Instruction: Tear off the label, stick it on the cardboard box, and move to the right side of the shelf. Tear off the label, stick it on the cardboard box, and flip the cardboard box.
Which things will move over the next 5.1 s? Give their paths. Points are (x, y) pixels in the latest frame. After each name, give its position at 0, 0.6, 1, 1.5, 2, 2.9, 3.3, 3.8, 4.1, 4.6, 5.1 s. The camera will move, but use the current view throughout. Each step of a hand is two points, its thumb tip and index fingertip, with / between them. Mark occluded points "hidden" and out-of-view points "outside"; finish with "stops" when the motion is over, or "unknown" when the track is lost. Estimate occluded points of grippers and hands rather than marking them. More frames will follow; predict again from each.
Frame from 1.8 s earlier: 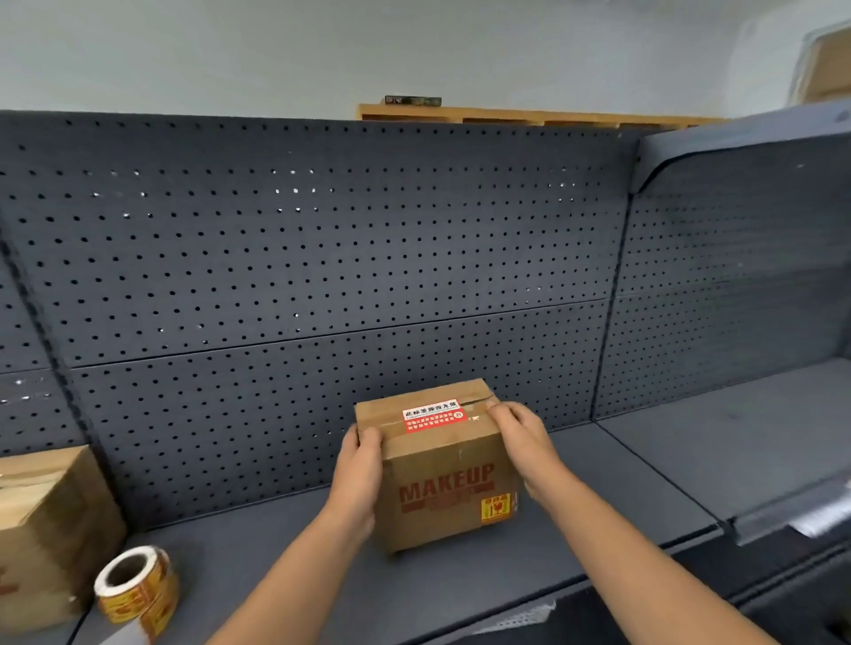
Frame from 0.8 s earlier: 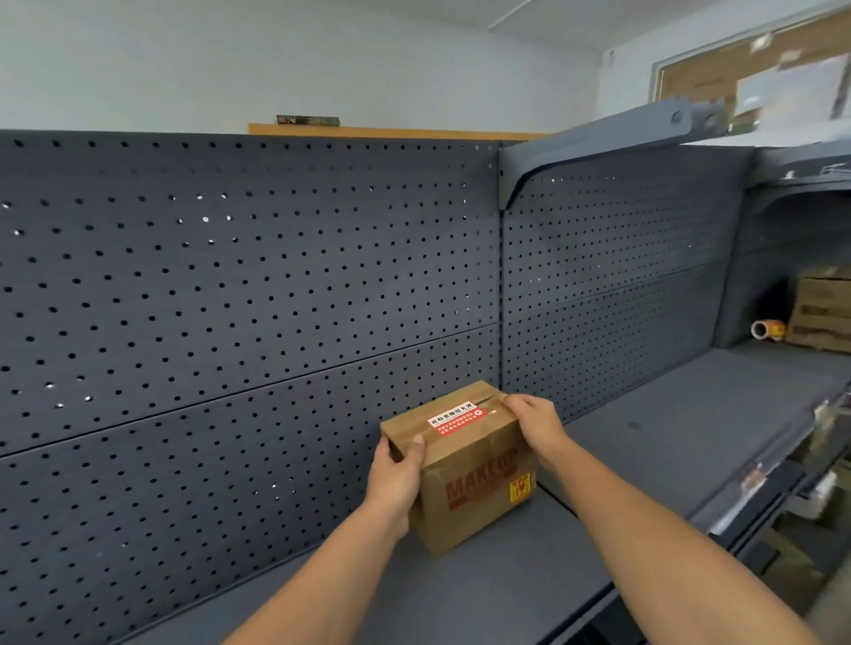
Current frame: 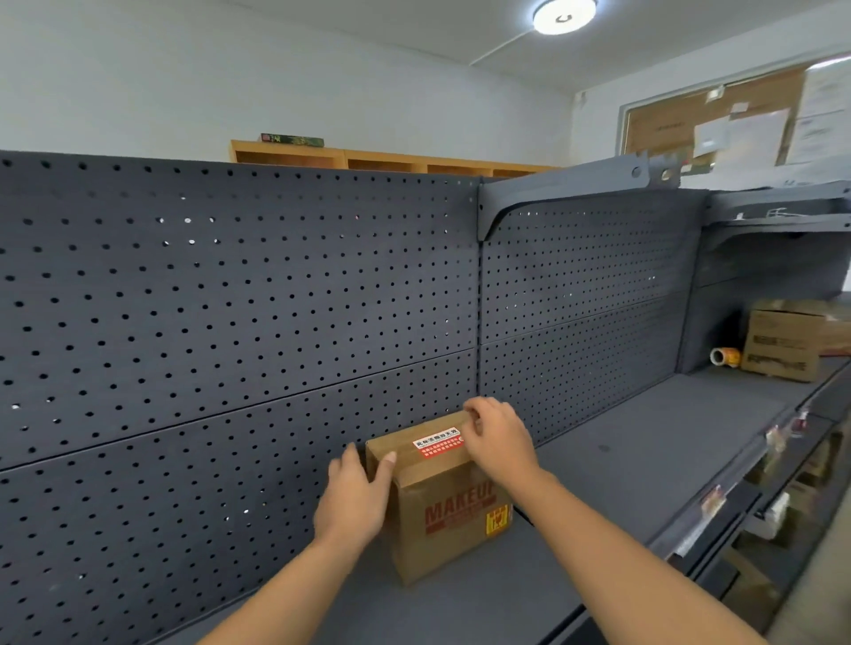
left hand: (390, 451)/(352, 443) (281, 558)/(274, 507) outside/(109, 603) outside outside unknown
right hand: (469, 418)/(464, 406) (366, 524)/(364, 488) (263, 605)/(268, 531) outside outside outside outside outside outside (123, 638)/outside (143, 623)/(184, 579)

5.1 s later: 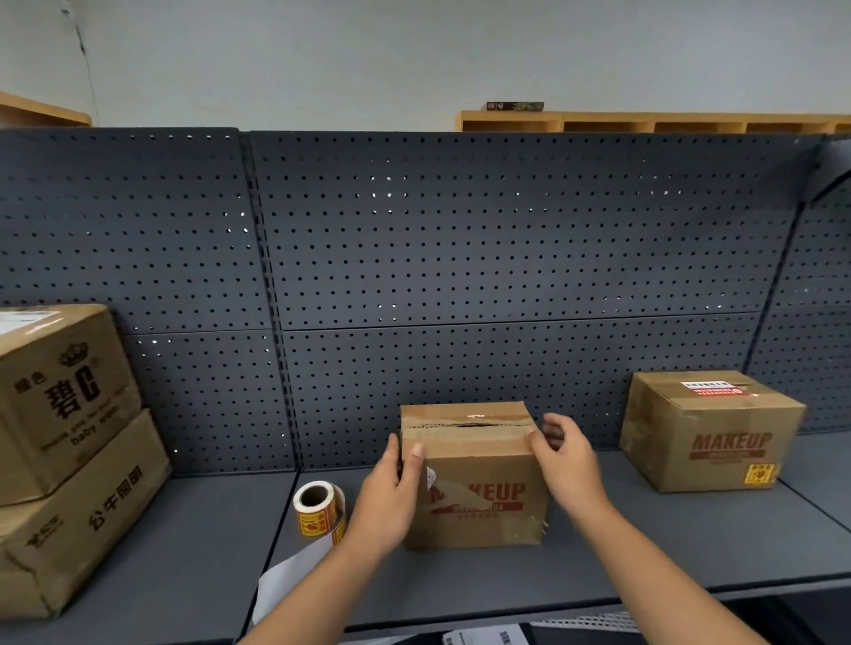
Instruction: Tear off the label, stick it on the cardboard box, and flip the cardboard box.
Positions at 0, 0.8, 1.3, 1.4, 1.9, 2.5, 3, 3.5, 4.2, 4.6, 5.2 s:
yellow and red fragile label: hidden hidden hidden hidden hidden hidden hidden (329, 536) (345, 526) (353, 506) (353, 503)
left hand: (419, 443)/(391, 427) (336, 526)/(325, 524) (318, 539)/(322, 537) (318, 538)/(324, 534) (323, 535)/(331, 540) (320, 542)/(329, 543) (311, 553)/(326, 531) (313, 543)/(317, 539) (301, 541)/(308, 535) (302, 533)/(307, 529) (338, 493)/(345, 494)
right hand: (532, 428)/(541, 416) (377, 532)/(358, 518) (331, 543)/(324, 530) (327, 542)/(318, 535) (332, 533)/(331, 531) (330, 533)/(325, 542) (337, 531)/(327, 540) (348, 527)/(337, 537) (361, 518)/(354, 526) (376, 499)/(366, 511) (373, 500)/(364, 505)

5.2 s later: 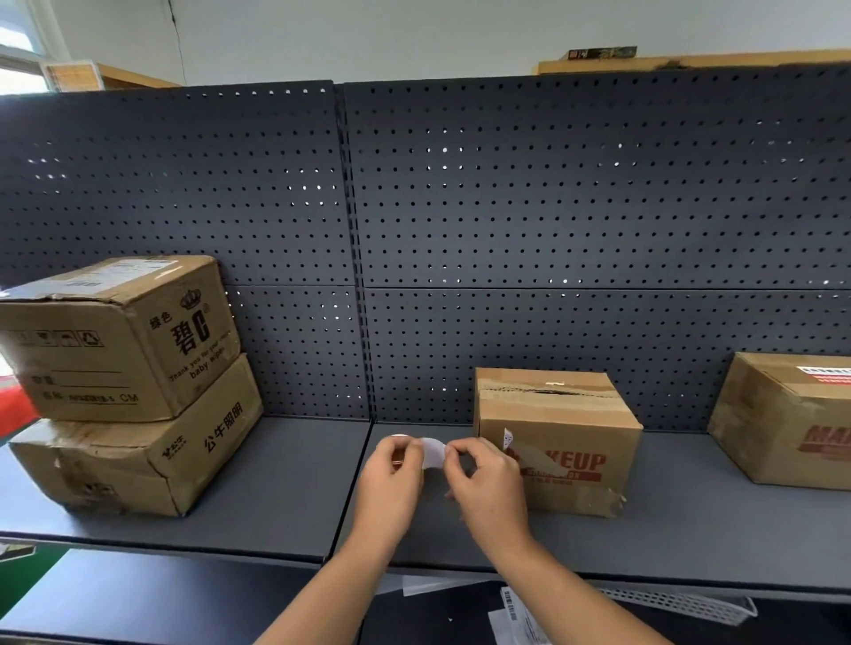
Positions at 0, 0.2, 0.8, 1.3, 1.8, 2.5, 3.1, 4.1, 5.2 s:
MAKEUP cardboard box with torn print and shipping label: (556, 440) (556, 440) (556, 440) (556, 440) (556, 440) (555, 436) (543, 459) (551, 458) (551, 458)
yellow and red fragile label: (432, 453) (433, 453) (444, 435) (459, 437) (595, 412) (625, 445) (609, 404) (603, 398) (599, 441)
left hand: (419, 443)/(425, 445) (429, 434)/(422, 447) (438, 439)/(424, 430) (446, 431)/(439, 416) (471, 419)/(470, 395) (508, 428)/(496, 411) (504, 428)/(482, 432) (583, 394)/(573, 377) (585, 438)/(584, 421)
right hand: (451, 453)/(443, 456) (446, 453)/(439, 453) (440, 466)/(435, 453) (474, 435)/(472, 440) (612, 415)/(610, 419) (635, 445)/(638, 454) (614, 403)/(619, 404) (617, 402)/(616, 401) (610, 445)/(625, 447)

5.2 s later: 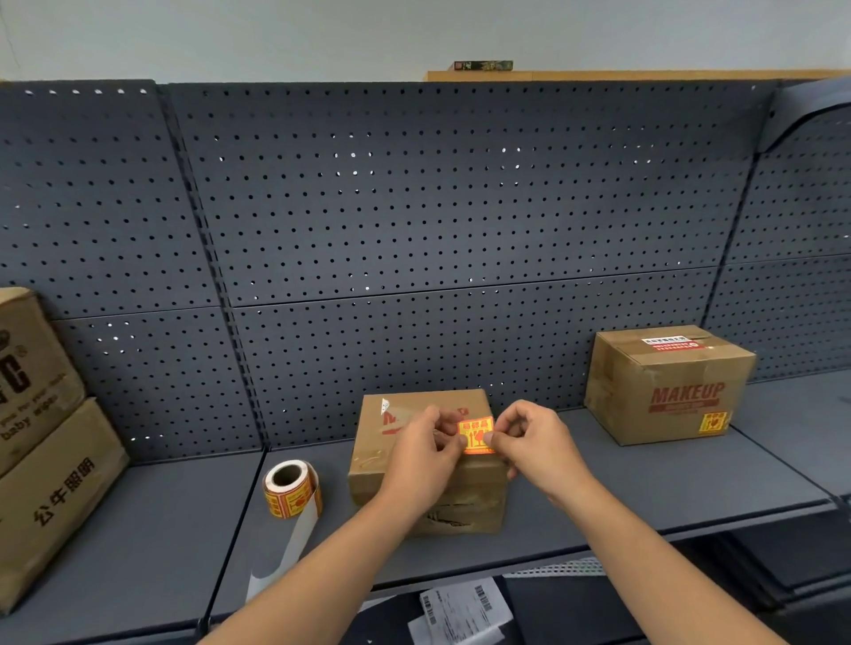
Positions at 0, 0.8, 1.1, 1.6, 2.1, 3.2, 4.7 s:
yellow and red fragile label: (476, 435) (481, 443) (481, 443) (481, 445) (481, 448) stops
left hand: (463, 434)/(461, 417) (467, 439)/(469, 429) (467, 439)/(468, 437) (464, 443)/(468, 440) (468, 449)/(473, 425) (461, 436)/(468, 425) (453, 428)/(467, 421)
right hand: (487, 437)/(499, 436) (489, 442)/(499, 442) (489, 444)/(500, 443) (487, 444)/(499, 442) (488, 451)/(499, 447) (490, 442)/(498, 457) (489, 424)/(497, 444)

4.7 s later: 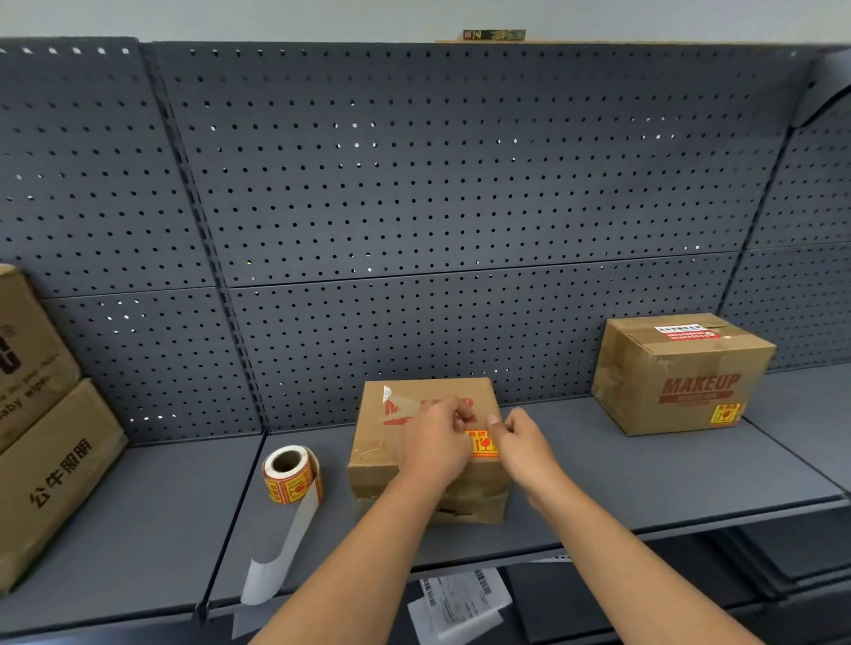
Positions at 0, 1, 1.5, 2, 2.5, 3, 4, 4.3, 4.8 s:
MAKEUP cardboard box with torn print and shipping label: (429, 451) (429, 451) (429, 451) (429, 451) (433, 453) (464, 429) (465, 437) (453, 434) (442, 439)
yellow and red fragile label: (483, 444) (481, 442) (481, 442) (481, 442) (481, 442) (466, 391) hidden hidden hidden
left hand: (456, 417)/(471, 410) (462, 414)/(467, 397) (472, 439)/(484, 411) (405, 396)/(412, 378) (401, 422)/(355, 398) (417, 428)/(409, 432) (448, 371)/(430, 346) (420, 378)/(421, 356) (361, 446)/(369, 425)
right hand: (494, 413)/(502, 434) (505, 414)/(503, 442) (493, 430)/(491, 446) (520, 399)/(518, 434) (489, 425)/(476, 432) (481, 360)/(486, 349) (529, 369)/(508, 380) (471, 453)/(481, 422) (440, 447)/(443, 396)

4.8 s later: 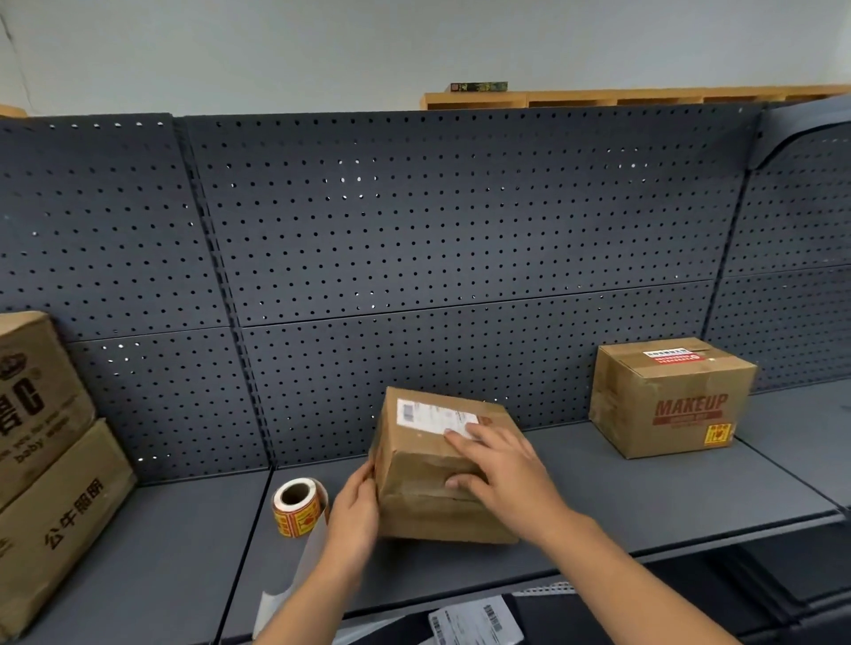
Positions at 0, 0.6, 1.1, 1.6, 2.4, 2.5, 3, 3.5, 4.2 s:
MAKEUP cardboard box with torn print and shipping label: (448, 465) (433, 479) (440, 479) stops
left hand: (370, 475)/(377, 455) (346, 506)/(362, 483) (316, 530)/(315, 506) (279, 548)/(307, 518) (288, 530)/(296, 536) (290, 527)/(295, 525) (283, 534)/(300, 524) (283, 529)/(295, 523) (269, 546)/(292, 538)
right hand: (447, 473)/(447, 424) (426, 526)/(425, 472) (375, 495)/(375, 486) (302, 545)/(298, 536) (293, 521)/(289, 529) (296, 519)/(291, 529) (301, 521)/(295, 533) (299, 521)/(293, 531) (322, 516)/(317, 534)

